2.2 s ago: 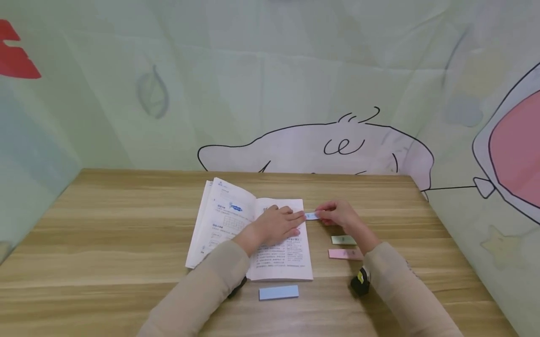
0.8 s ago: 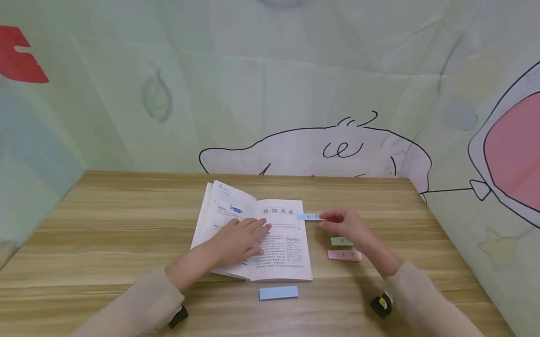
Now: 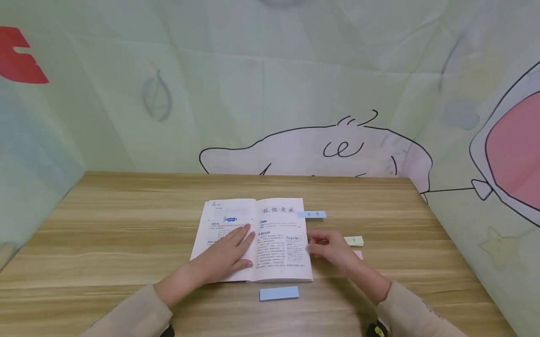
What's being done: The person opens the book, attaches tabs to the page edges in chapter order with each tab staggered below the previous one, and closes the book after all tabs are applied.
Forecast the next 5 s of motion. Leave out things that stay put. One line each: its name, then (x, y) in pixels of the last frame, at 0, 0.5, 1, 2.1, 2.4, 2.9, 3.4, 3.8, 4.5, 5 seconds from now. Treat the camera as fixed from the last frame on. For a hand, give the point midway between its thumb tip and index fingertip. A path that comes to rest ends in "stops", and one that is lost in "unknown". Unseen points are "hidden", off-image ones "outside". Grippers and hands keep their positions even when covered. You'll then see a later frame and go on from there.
blue sticky tab with writing: (311, 214) (312, 212) (310, 206) (236, 178) (210, 185) (197, 200) (195, 208) stops
right hand: (295, 239) (296, 237) (294, 232) (245, 236) (240, 246) (237, 254) (235, 257) (234, 256) (241, 253) (278, 212)

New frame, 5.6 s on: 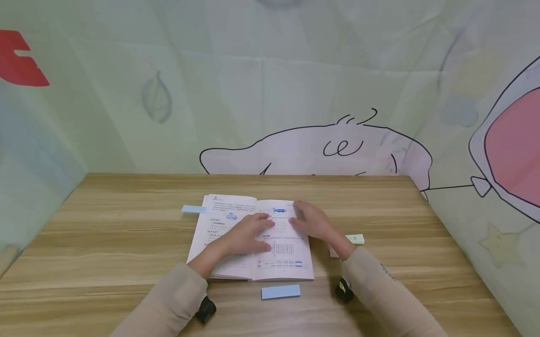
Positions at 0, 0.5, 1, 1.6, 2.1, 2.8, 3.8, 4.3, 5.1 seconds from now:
left hand: (264, 233) (265, 231) (268, 230) (273, 229) (272, 210) (251, 202) (205, 210) (199, 219) (196, 229)
right hand: (281, 209) (282, 205) (291, 210) (289, 212) (275, 201) (250, 213) (232, 240) (229, 252) (231, 260)

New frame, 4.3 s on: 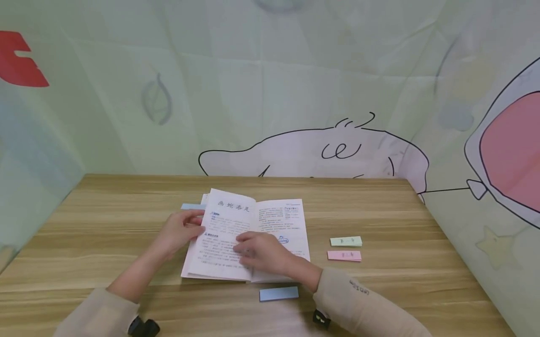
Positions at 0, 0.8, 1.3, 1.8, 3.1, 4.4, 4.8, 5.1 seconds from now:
left hand: (197, 220) (195, 230) (230, 222) (243, 227) (244, 229) stops

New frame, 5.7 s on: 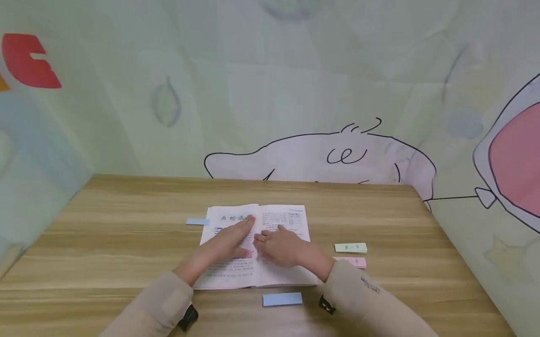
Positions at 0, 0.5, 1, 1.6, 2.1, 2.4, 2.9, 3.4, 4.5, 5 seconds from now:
right hand: (247, 247) (247, 238) (247, 233) (246, 226) (246, 223) (244, 218) (244, 218) (239, 244) (272, 280) (285, 275)

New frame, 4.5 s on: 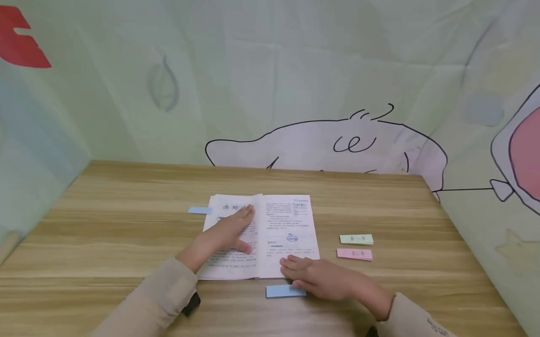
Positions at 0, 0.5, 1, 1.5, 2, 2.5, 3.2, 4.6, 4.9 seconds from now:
green sticky tab pad: (356, 240) (356, 240) (356, 240) (356, 240) (356, 240) (358, 240) (359, 230) (308, 257) (298, 263)
left hand: (243, 228) (244, 228) (263, 226) (295, 222) (326, 227) (337, 238) (338, 232) (291, 259) (282, 264)
right hand: (276, 273) (289, 267) (290, 260) (318, 233) (350, 232) (346, 239) (347, 231) (302, 256) (290, 261)

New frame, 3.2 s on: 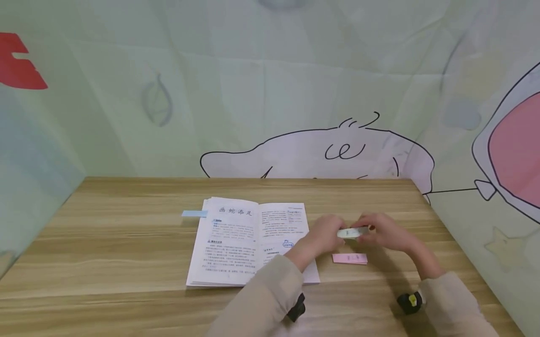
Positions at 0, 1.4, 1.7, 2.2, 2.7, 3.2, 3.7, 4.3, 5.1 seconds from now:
green sticky tab pad: (353, 232) (303, 260) (294, 266) (284, 278) (281, 291) (282, 311) (284, 323) stops
green sticky tab with writing: hidden hidden hidden hidden hidden hidden (286, 318) (311, 268) (312, 223)
left hand: (333, 236) (287, 263) (278, 268) (268, 280) (267, 295) (269, 313) (268, 324) (273, 313) (284, 227)
right hand: (341, 234) (297, 260) (286, 265) (276, 277) (277, 287) (281, 306) (287, 309) (305, 258) (308, 217)

